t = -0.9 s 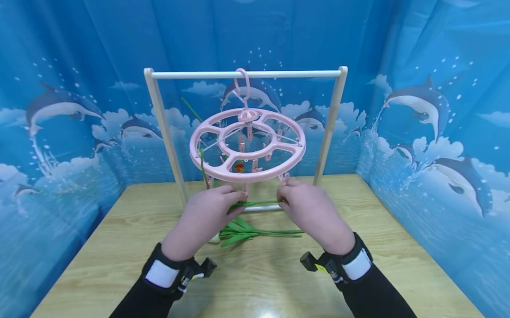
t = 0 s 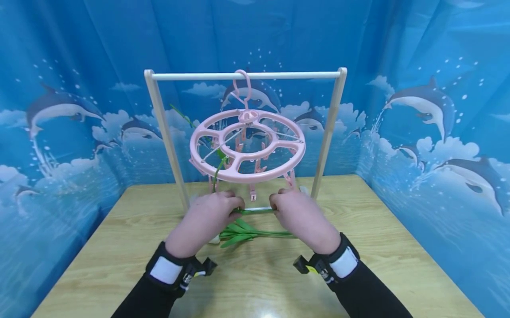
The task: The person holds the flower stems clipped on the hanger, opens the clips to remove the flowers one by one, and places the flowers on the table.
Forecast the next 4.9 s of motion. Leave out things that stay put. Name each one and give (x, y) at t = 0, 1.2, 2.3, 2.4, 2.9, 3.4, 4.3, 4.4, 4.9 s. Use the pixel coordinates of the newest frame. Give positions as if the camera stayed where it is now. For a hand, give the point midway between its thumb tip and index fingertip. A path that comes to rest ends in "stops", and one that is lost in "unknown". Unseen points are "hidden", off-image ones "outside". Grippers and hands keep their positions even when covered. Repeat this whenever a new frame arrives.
yellow artificial tulip: (252, 211) (252, 214) (252, 219) (251, 219) (251, 223) (251, 225) (250, 231) stops
left hand: (241, 215) (241, 219) (241, 223) (240, 223) (240, 225) (239, 229) (243, 234) stops
right hand: (271, 211) (269, 213) (269, 218) (269, 219) (267, 222) (268, 223) (266, 215) (266, 217) (270, 232)

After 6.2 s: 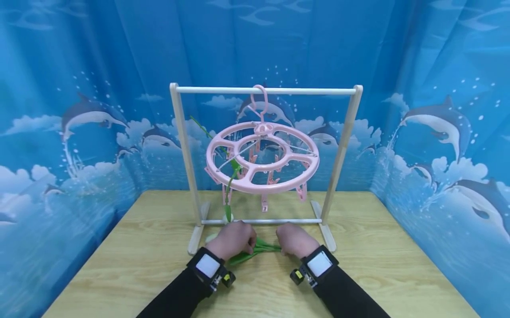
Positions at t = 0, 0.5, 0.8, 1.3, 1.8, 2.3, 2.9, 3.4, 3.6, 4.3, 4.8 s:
left hand: (252, 253) (252, 254) (253, 253) (263, 235) (263, 225) (245, 196) (221, 177) (233, 186) stops
right hand: (284, 249) (283, 250) (281, 252) (268, 245) (273, 226) (274, 202) (283, 192) (282, 192) (281, 192) (287, 189) (291, 188)

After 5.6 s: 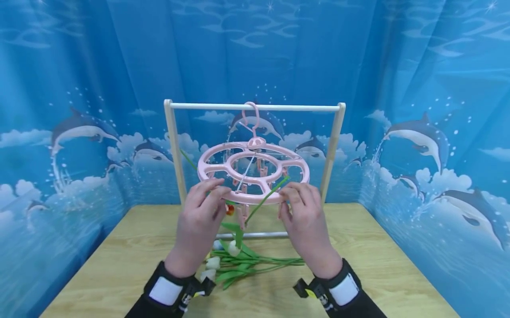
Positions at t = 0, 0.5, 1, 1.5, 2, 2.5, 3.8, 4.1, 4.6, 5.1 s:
white artificial tulip: (250, 216) (250, 216) (250, 216) (250, 216) (250, 216) (250, 216) (262, 223) (264, 225) (254, 217) (253, 219)
left hand: (226, 197) (226, 197) (237, 202) (226, 198) (232, 202) (247, 218) (262, 230) (261, 231) (254, 221) (255, 221)
right hand: (280, 197) (281, 198) (278, 200) (279, 198) (282, 198) (282, 198) (316, 197) (291, 204) (273, 202) (271, 207)

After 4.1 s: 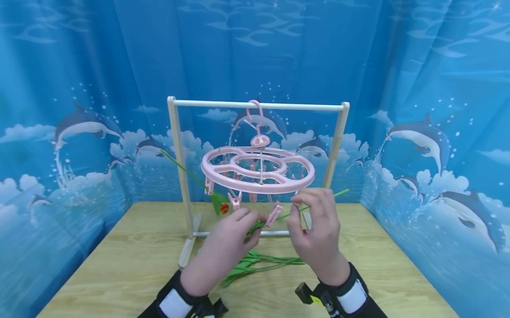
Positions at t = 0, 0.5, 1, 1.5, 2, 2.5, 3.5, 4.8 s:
white artificial tulip: (268, 222) (259, 213) (260, 214) (261, 216) (262, 217) (261, 216) (256, 212) (255, 219)
left hand: (263, 229) (256, 219) (257, 219) (258, 219) (256, 223) (250, 220) (247, 218) (245, 225)
right hand: (294, 202) (276, 200) (274, 205) (276, 210) (278, 207) (274, 206) (285, 214) (280, 223)

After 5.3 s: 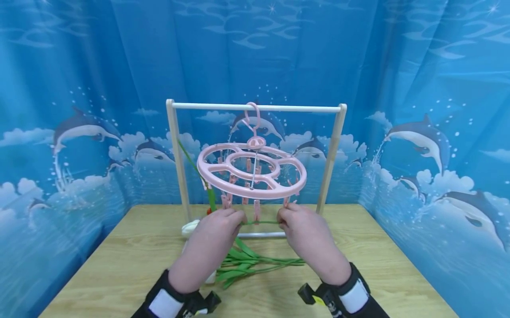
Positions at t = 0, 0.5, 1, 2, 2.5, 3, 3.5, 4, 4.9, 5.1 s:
white artificial tulip: (252, 222) (252, 224) (251, 227) (252, 231) (253, 233) (253, 234) (254, 235) (253, 237) stops
left hand: (243, 228) (243, 229) (244, 231) (243, 234) (243, 236) (243, 237) (244, 237) (243, 239) stops
right hand: (277, 226) (276, 226) (277, 228) (275, 233) (275, 234) (274, 236) (274, 237) (274, 239) stops

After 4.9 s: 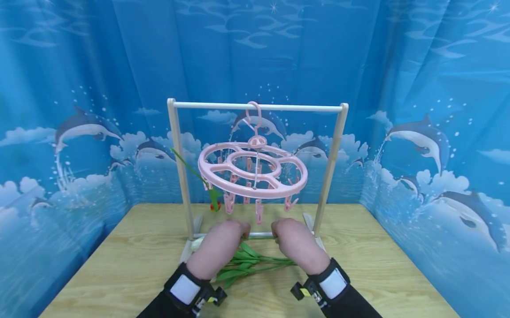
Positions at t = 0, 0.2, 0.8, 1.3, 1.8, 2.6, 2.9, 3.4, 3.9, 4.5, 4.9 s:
white artificial tulip: (254, 238) (254, 238) (254, 241) (255, 243) (255, 247) (255, 253) (255, 254) stops
left hand: (243, 242) (243, 242) (243, 244) (243, 246) (242, 250) (242, 253) (243, 254) (244, 257) stops
right hand: (274, 241) (274, 242) (274, 244) (273, 246) (271, 249) (270, 249) (270, 252) (271, 255) (270, 256) (271, 256) (271, 263)

